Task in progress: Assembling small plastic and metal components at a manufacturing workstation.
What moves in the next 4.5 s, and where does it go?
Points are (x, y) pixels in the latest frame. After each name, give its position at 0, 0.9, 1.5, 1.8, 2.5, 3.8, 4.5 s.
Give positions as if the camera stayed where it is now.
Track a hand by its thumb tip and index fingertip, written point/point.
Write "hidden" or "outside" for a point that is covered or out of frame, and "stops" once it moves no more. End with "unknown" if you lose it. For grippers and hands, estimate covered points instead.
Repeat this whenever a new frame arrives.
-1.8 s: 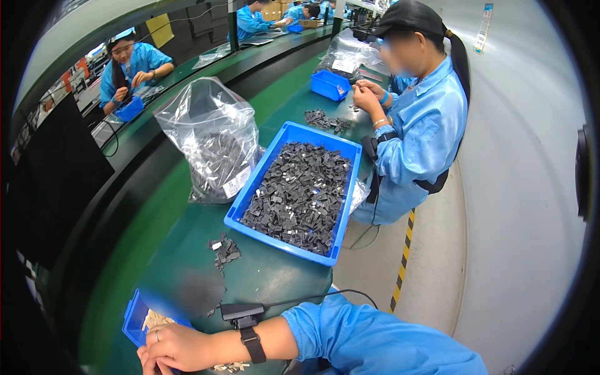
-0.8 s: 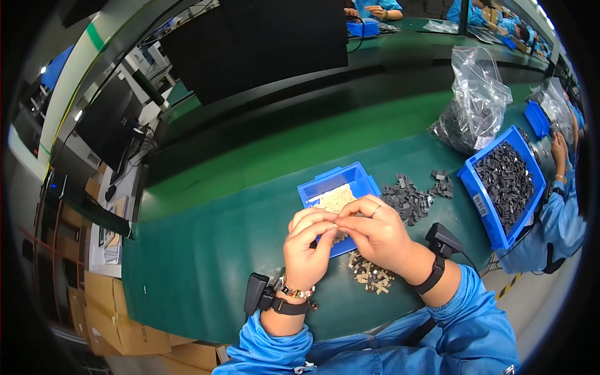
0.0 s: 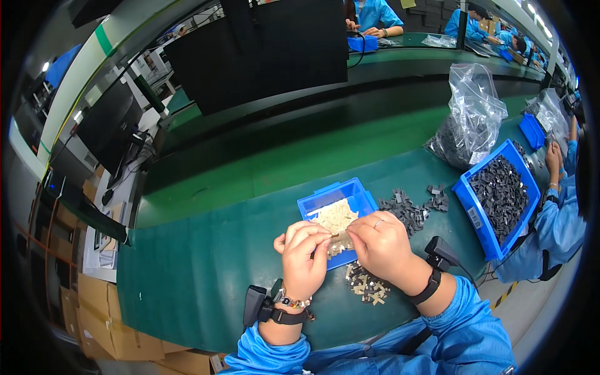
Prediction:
right hand: (356, 236)/(351, 230) (348, 245)/(345, 242) (348, 246)/(345, 244) (347, 247)/(344, 245) (353, 239)/(352, 237) (344, 245)/(346, 245) (344, 242)/(347, 240)

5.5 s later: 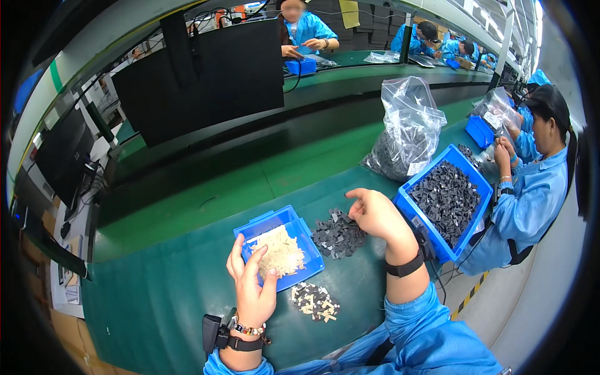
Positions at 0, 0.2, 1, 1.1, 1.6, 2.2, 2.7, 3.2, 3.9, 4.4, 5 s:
small adhesive strip with beige backing: (321, 197) (328, 185) hidden hidden hidden hidden hidden hidden hidden hidden hidden
small black plastic clip: hidden (328, 216) (284, 265) (266, 268) (255, 265) (281, 264) (277, 267) (276, 267) (276, 269) (276, 272) (278, 274)
left hand: (270, 272)/(265, 249) (270, 273)/(267, 256) (271, 270)/(273, 265) (253, 274)/(256, 270) (245, 268)/(247, 263) (269, 268)/(270, 259) (268, 271)/(269, 262) (267, 269)/(268, 260) (267, 272)/(267, 263) (268, 274)/(269, 267) (269, 276)/(273, 268)
right hand: (356, 215)/(348, 197) (337, 215)/(333, 192) (285, 274)/(285, 261) (273, 276)/(272, 264) (266, 268)/(265, 264) (291, 270)/(289, 267) (284, 269)/(283, 267) (285, 269)/(283, 268) (282, 270)/(280, 267) (282, 272)/(280, 269) (285, 272)/(283, 272)

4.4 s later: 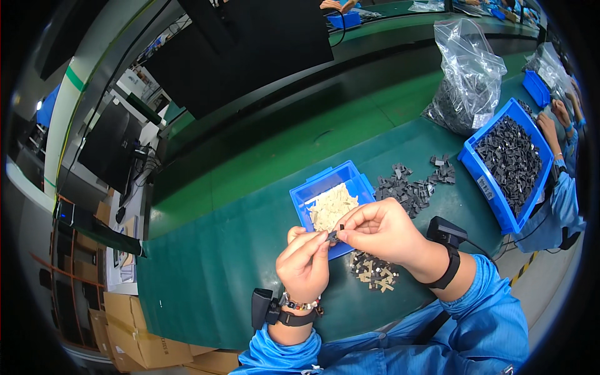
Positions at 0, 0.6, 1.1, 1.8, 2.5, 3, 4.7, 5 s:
small black plastic clip: (334, 236) (335, 238) (337, 243) (341, 238) (335, 253) hidden hidden hidden
left hand: (325, 239)/(327, 230) (327, 240)/(331, 231) (331, 243)/(334, 236) (331, 245)/(334, 241) (332, 248)/(332, 244) (325, 241)/(331, 236) (374, 307)/(382, 301) (372, 307)/(379, 300)
right hand: (340, 235)/(339, 232) (343, 236)/(342, 235) (341, 244)/(346, 244) (336, 244)/(340, 248) (338, 262)/(335, 249) (332, 251)/(331, 240) (460, 346)/(456, 343) (469, 347)/(465, 344)

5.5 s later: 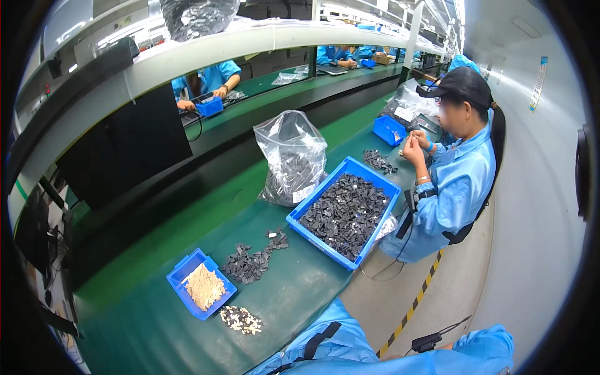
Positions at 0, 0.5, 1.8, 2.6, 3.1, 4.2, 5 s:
left hand: (253, 356)/(255, 350) (245, 367)/(246, 361) (300, 352)/(296, 345) (308, 347)/(307, 340) (313, 344)/(307, 338) (311, 355)/(315, 347) (322, 374)/(326, 369)
right hand: (376, 274)/(367, 269) (378, 233)/(367, 228) (307, 344)/(293, 338) (326, 342)/(320, 337) (320, 332)/(320, 324) (342, 334)/(344, 335) (373, 350)/(378, 351)

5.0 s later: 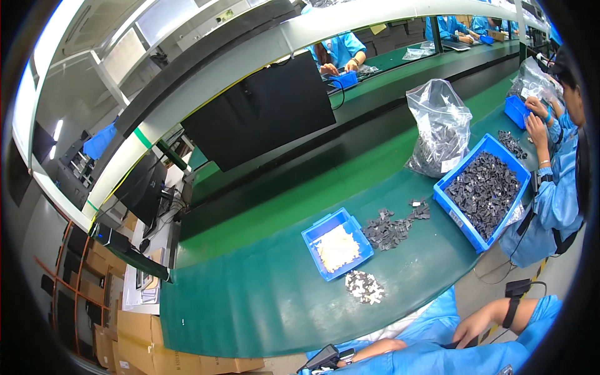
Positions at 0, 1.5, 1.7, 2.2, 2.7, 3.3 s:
left hand: (403, 363)/(408, 359) (285, 239)/(287, 238) (291, 239)/(294, 238) (287, 242)/(294, 238) (305, 252)/(297, 241) (315, 259)/(311, 247)
right hand: (456, 350)/(458, 353) (397, 258)/(392, 253) (398, 247)/(398, 241) (418, 262)/(416, 258) (376, 294)/(376, 285) (376, 304)/(375, 299)

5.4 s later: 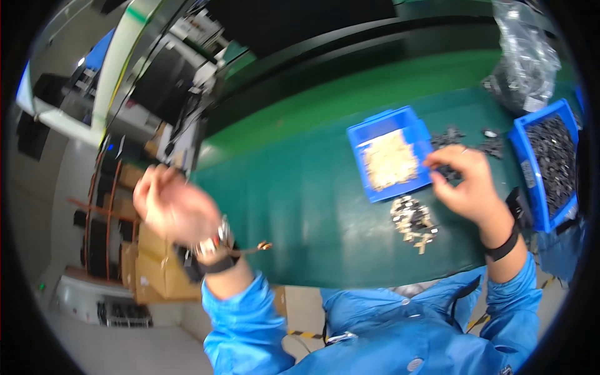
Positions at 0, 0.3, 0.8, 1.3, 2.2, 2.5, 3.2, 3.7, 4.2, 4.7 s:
small adhesive strip with beige backing: hidden hidden hidden (397, 158) (408, 164) (406, 168) hidden hidden (401, 172) (398, 167)
left hand: (160, 184)/(156, 178) (200, 164)/(197, 167) (394, 177)/(397, 177) (404, 178)/(397, 161) (405, 176)/(407, 174) (405, 172)/(406, 170) (386, 180)/(383, 178) (391, 179)/(393, 176) (395, 177)/(397, 175) (393, 172)/(393, 172)
right hand: (439, 176)/(433, 162) (422, 155)/(416, 143) (425, 165)/(424, 154) (401, 162)/(399, 149) (414, 169)/(413, 162) (412, 174)/(407, 164) (396, 183)/(396, 176) (403, 184)/(399, 171) (410, 175)/(408, 169) (421, 169)/(414, 159)

